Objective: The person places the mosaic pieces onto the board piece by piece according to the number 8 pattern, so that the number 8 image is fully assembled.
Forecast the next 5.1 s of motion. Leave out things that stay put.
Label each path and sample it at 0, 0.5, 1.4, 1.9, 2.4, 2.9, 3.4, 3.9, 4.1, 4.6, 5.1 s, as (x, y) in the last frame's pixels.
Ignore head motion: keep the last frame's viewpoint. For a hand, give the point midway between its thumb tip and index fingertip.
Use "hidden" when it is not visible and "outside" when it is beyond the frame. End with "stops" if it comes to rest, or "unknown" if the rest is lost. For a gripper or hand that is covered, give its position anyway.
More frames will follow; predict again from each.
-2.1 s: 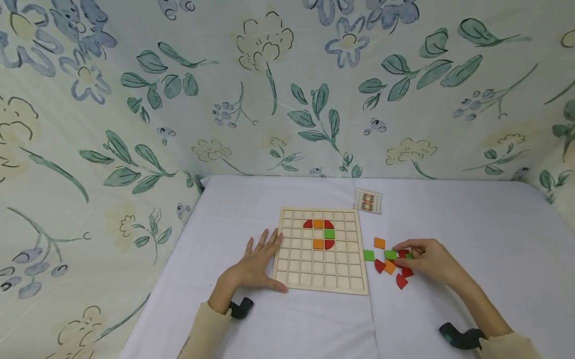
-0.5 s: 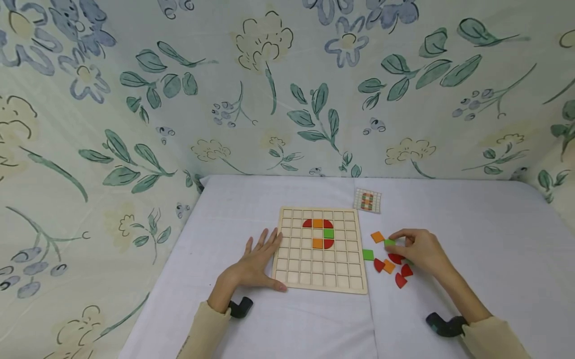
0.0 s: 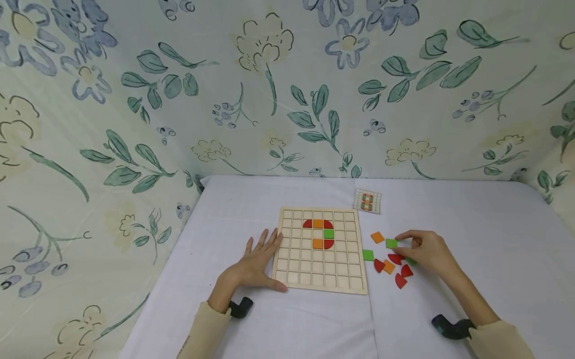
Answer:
green square tile: (392, 243) (383, 238) (312, 233) (309, 233) stops
right hand: (402, 247) (392, 242) (319, 235) (317, 235) (314, 236) (324, 235) (371, 245) (391, 256) (388, 257) (387, 261) (385, 267)

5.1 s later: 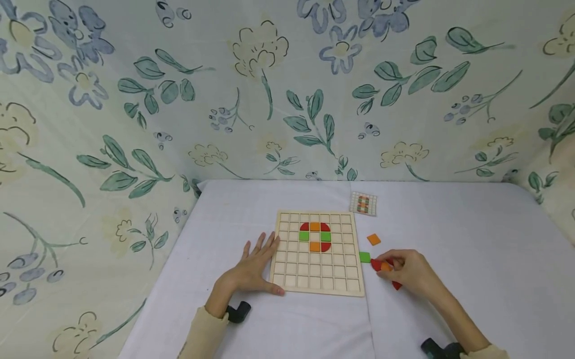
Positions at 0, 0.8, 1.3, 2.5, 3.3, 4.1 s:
red quarter-circle tile: (376, 264) (376, 260) (367, 254) (308, 246) stops
right hand: (382, 268) (385, 264) (375, 257) (313, 251) (309, 249) (315, 246)

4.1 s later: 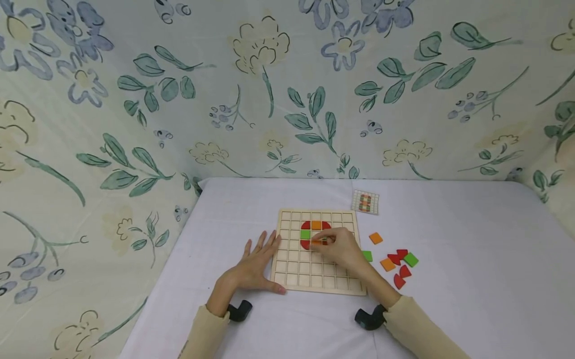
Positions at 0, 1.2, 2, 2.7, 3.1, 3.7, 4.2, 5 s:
orange square tile: (387, 264) (387, 265) (385, 263) (382, 261) (382, 256) (327, 258) (319, 257) (316, 255)
right hand: (316, 245) (392, 266) (392, 266) (390, 265) (389, 260) (333, 260) (326, 259) (327, 257)

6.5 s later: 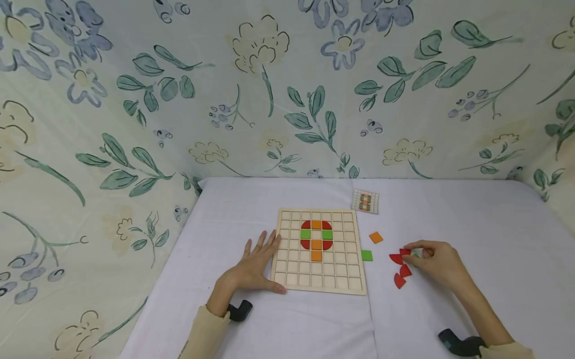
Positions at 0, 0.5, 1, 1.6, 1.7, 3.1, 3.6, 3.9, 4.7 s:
red quarter-circle tile: (405, 252) (402, 250) (400, 249) (401, 249) (400, 249) (332, 256) (331, 256) stops
right hand: (411, 255) (407, 254) (406, 253) (409, 255) (409, 255) (337, 260) (336, 260) (333, 259) (387, 259)

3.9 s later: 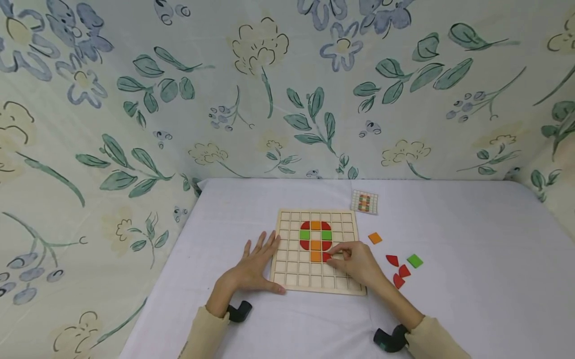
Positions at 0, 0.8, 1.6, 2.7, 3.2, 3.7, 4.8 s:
green square tile: (414, 260) hidden (414, 259) (370, 259) (335, 267) (329, 269) (328, 269)
right hand: (332, 260) (386, 259) (421, 261) (379, 262) (341, 270) (335, 271) (376, 258)

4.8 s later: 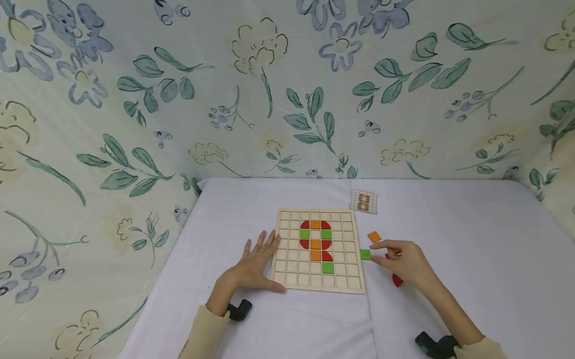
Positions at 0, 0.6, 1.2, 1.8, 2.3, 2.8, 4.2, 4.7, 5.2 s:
red quarter-circle tile: hidden (402, 269) (403, 266) (407, 265) (407, 267) (406, 271) (388, 267) (343, 278) (333, 279)
right hand: (376, 256) (407, 267) (408, 270) (414, 270) (412, 272) (408, 274) (394, 272) (348, 282) (337, 284)

